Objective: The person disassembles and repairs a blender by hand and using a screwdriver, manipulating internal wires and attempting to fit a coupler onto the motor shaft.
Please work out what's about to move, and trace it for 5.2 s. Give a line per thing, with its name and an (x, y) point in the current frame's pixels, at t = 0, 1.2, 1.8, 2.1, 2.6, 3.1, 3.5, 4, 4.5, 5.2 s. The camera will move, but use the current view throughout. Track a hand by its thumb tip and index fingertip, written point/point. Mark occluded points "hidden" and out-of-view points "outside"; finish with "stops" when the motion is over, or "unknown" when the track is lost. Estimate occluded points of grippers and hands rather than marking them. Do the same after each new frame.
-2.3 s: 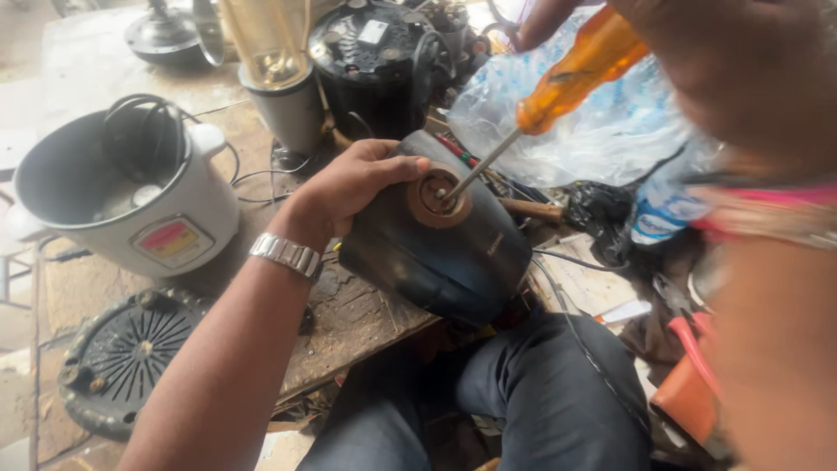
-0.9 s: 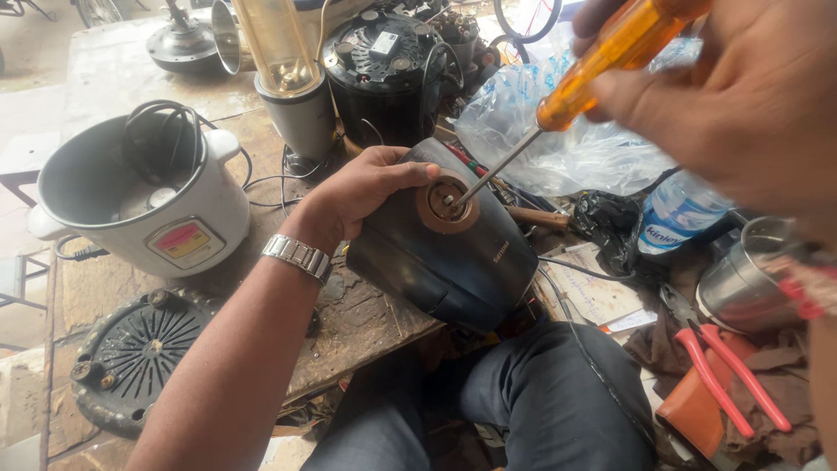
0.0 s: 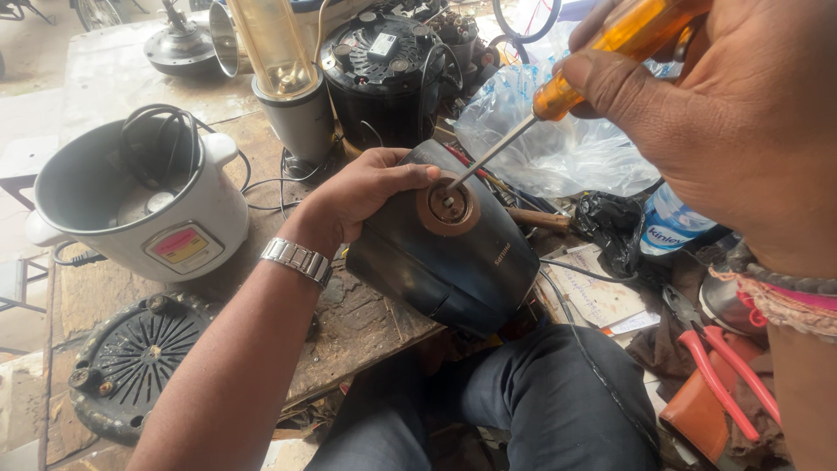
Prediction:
orange-handled screwdriver: (560, 96) (517, 103) (510, 102) (518, 66) (534, 76) (517, 88) (521, 96) (540, 96) (542, 92) (543, 87)
right hand: (574, 68)/(594, 49) outside/(576, 70) outside/(582, 61) outside/(568, 11) outside/(552, 19) (605, 36)/(606, 55) (595, 46)/(597, 52) (596, 51)/(594, 45) (597, 48)/(595, 27) (595, 66)/(592, 53)

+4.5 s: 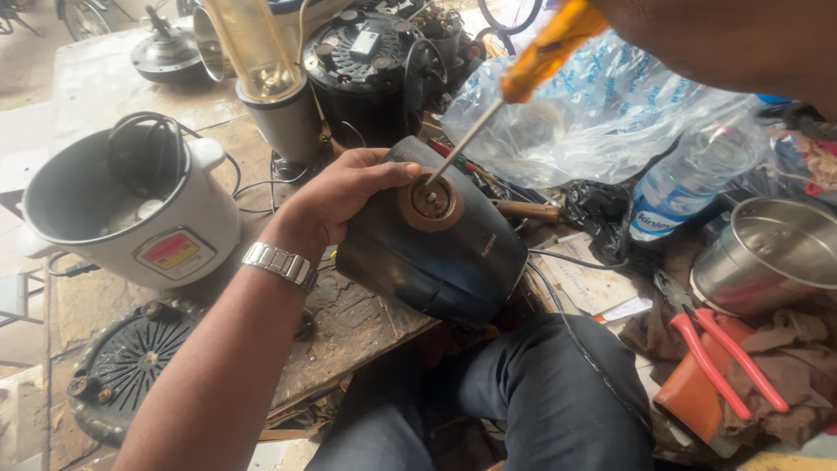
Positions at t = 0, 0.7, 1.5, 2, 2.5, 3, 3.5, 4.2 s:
orange-handled screwdriver: (519, 84) (520, 79) (544, 81) (557, 86) (645, 190) hidden hidden hidden
black blender motor base: (433, 235) (432, 234) (428, 236) (431, 236) (425, 233) (428, 239) (422, 233) (415, 228)
right hand: (569, 38)/(567, 17) (570, 56)/(568, 43) (587, 47)/(589, 45) (615, 52)/(607, 41) (656, 201)/(664, 188) (465, 216)/(479, 206) (443, 209)/(454, 198) (438, 202)/(450, 194)

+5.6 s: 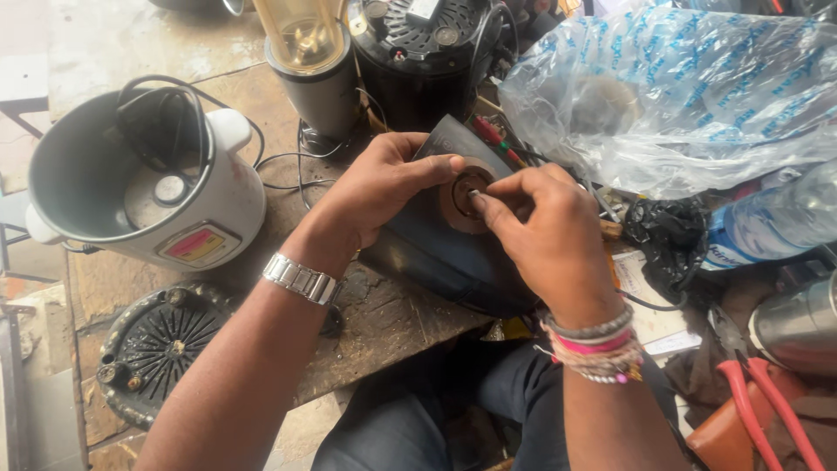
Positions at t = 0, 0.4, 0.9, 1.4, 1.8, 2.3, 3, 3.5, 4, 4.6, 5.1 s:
left hand: (458, 159)/(469, 161) (456, 157)/(465, 158) (455, 158)/(461, 158) (452, 160)/(461, 161) (451, 166)/(460, 164) (451, 165)/(459, 164) (455, 164)/(464, 163) (452, 167)/(459, 167) (451, 163)/(457, 164) (451, 166)/(457, 163) (482, 169)/(478, 167)
right hand: (484, 202)/(496, 194) (481, 202)/(492, 188) (511, 176)/(510, 167) (457, 187)/(471, 180) (454, 186)/(471, 181) (455, 186)/(472, 187) (413, 332)/(409, 344) (368, 336)/(371, 340) (523, 205)/(501, 177) (507, 211)/(510, 161) (478, 251)/(503, 181)

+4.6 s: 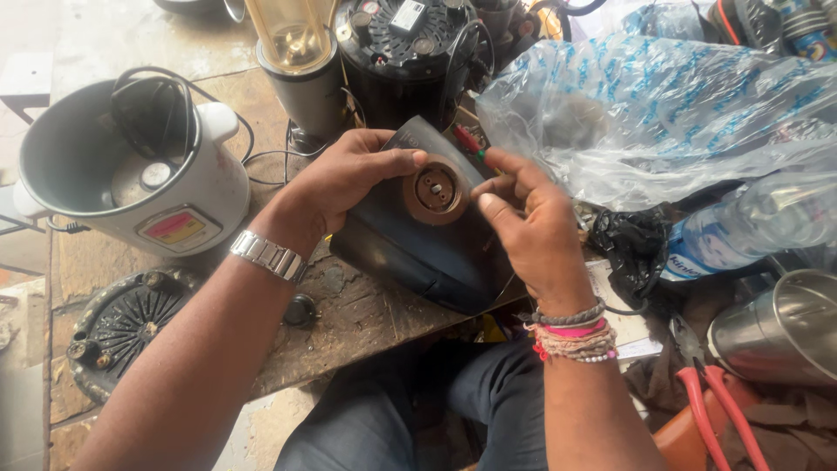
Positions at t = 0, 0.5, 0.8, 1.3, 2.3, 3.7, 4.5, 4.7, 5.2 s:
black blender motor base: (425, 220) (421, 214) (376, 175) (373, 182) (375, 185) (373, 191) (373, 190) (379, 188) (370, 183)
left hand: (422, 156)/(432, 157) (449, 158)/(450, 159) (455, 215)/(443, 202) (423, 282)/(437, 170) (408, 206)/(412, 187) (405, 241)/(419, 232) (430, 208)/(428, 207) (390, 169)/(392, 149) (429, 293)/(418, 260)
right hand: (476, 202)/(480, 155) (447, 238)/(472, 173) (438, 246)/(462, 204) (443, 265)/(452, 259) (439, 263)/(434, 262) (449, 263)/(445, 279) (440, 268)/(441, 271) (440, 265)/(439, 275) (438, 265)/(433, 265)

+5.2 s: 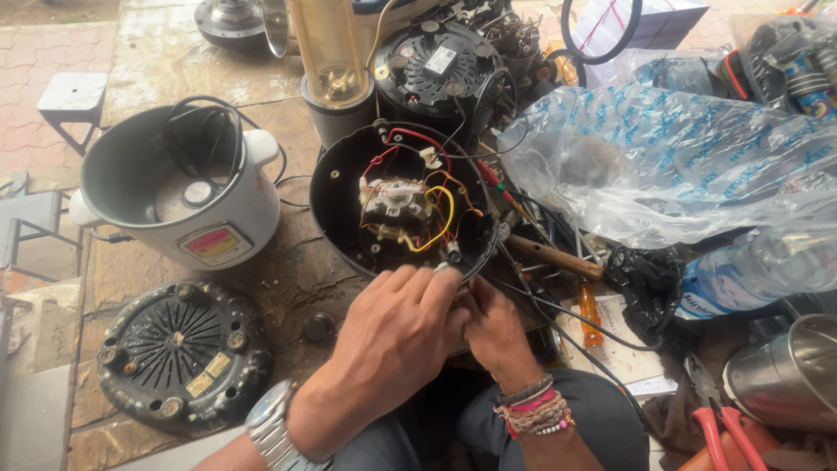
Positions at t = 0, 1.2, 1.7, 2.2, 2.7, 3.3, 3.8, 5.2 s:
black blender motor base: (403, 209) (434, 253) (443, 265) stops
left hand: (459, 318)/(452, 286) (402, 229)/(415, 184) (409, 295)/(433, 235) (415, 292)/(437, 235) (404, 300)/(417, 233) (406, 299)/(425, 238) (404, 298)/(426, 243) (404, 289)/(423, 237)
right hand: (459, 291)/(453, 291) (445, 309)/(470, 266) (462, 342)/(471, 266) (445, 293)/(455, 273) (437, 292)/(449, 292) (435, 292)/(448, 293) (435, 307)/(450, 295) (459, 294)/(466, 282)

